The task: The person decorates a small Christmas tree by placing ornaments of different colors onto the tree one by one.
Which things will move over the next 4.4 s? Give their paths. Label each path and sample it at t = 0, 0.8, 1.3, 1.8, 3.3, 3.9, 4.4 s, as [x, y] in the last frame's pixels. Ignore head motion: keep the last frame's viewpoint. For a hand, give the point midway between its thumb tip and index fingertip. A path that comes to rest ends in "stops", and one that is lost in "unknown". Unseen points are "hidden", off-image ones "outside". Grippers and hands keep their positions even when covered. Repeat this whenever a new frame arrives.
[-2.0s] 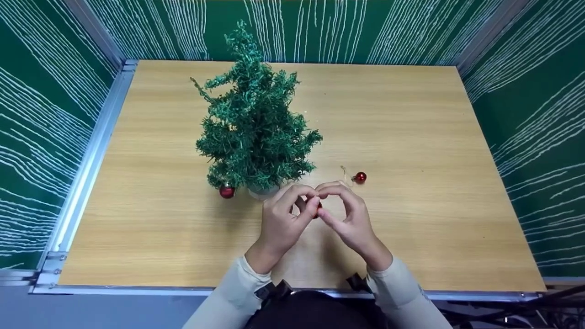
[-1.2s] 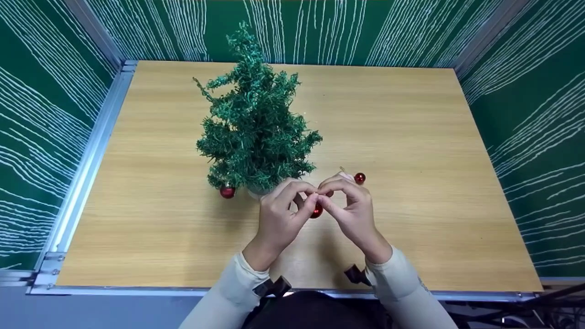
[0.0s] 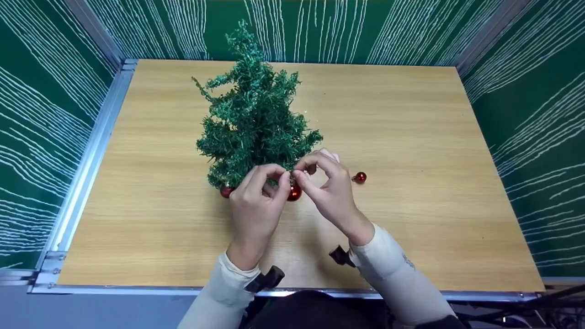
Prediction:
shiny orange-red ball ornament: [293, 193] [287, 185] [287, 186] [282, 185] [246, 191] stops
left hand: [297, 170] [290, 162] [291, 165] [284, 172] [270, 188] [277, 184] [282, 179]
right hand: [307, 169] [302, 159] [303, 165] [303, 169] [340, 175] stops

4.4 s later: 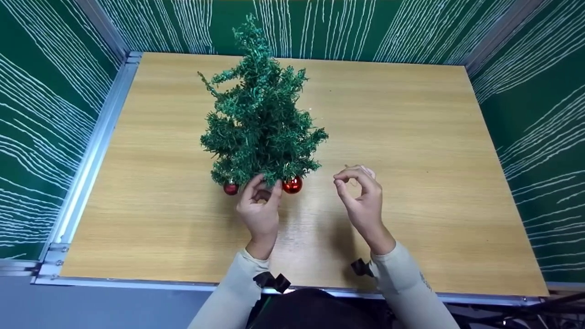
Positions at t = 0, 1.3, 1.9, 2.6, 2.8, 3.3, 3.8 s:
left hand: [286, 177] [271, 176] [257, 172] [247, 168] stops
right hand: [347, 176] [355, 173] [372, 166] [386, 167] [384, 169] [379, 172] [376, 174]

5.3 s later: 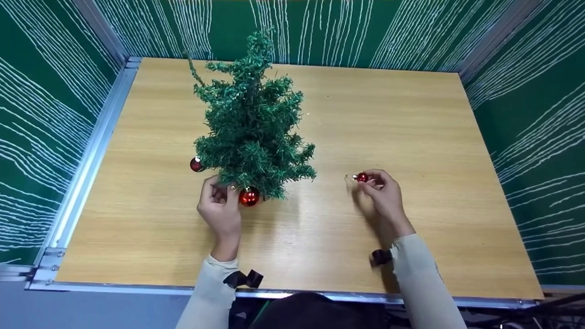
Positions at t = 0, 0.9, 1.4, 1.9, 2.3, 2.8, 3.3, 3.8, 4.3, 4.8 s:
small red ball ornament: [362, 177] [367, 168] [369, 164] [371, 164] [365, 168] [357, 173] [351, 179] [348, 183] [345, 187] [343, 188]
left hand: [243, 178] [240, 180] [239, 183] [240, 186] [243, 192] [270, 203] [318, 207] [337, 196] stops
right hand: [374, 177] [377, 167] [380, 164] [381, 162] [375, 166] [368, 172] [361, 177] [358, 181] [355, 185] [353, 187]

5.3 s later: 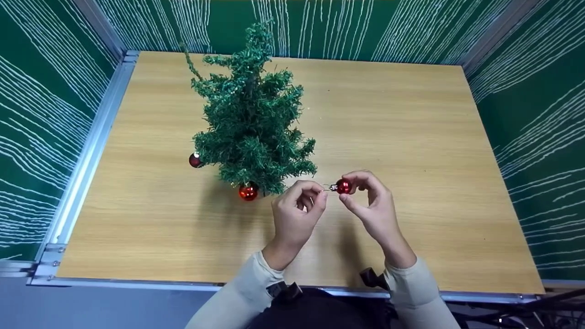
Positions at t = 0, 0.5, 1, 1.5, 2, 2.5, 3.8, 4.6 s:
small red ball ornament: [344, 186] [339, 191] [329, 200] hidden hidden hidden hidden [309, 179]
left hand: [335, 190] [331, 187] [334, 189] [336, 191] [337, 192] [336, 192] [321, 173] [315, 166]
right hand: [354, 185] [350, 190] [340, 199] [337, 199] [336, 197] [340, 193] [329, 167] [321, 158]

